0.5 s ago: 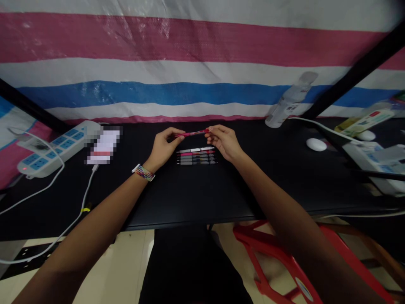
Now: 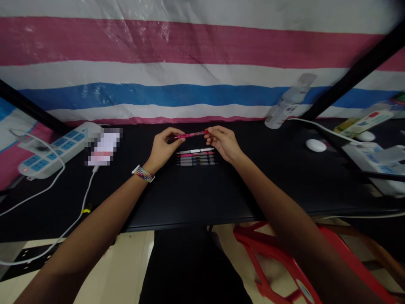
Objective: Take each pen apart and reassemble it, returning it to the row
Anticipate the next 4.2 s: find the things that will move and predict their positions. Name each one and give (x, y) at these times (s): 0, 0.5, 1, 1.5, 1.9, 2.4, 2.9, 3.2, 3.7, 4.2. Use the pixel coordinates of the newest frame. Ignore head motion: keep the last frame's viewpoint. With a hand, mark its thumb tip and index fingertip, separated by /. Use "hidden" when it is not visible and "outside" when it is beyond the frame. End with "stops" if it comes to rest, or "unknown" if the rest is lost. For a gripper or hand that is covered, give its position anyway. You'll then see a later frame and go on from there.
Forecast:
right hand: (205, 126)/(207, 130) (205, 128)/(206, 131) (212, 124)/(201, 126) (215, 127)/(206, 125) (214, 125)/(204, 125) (214, 119)/(205, 124) stops

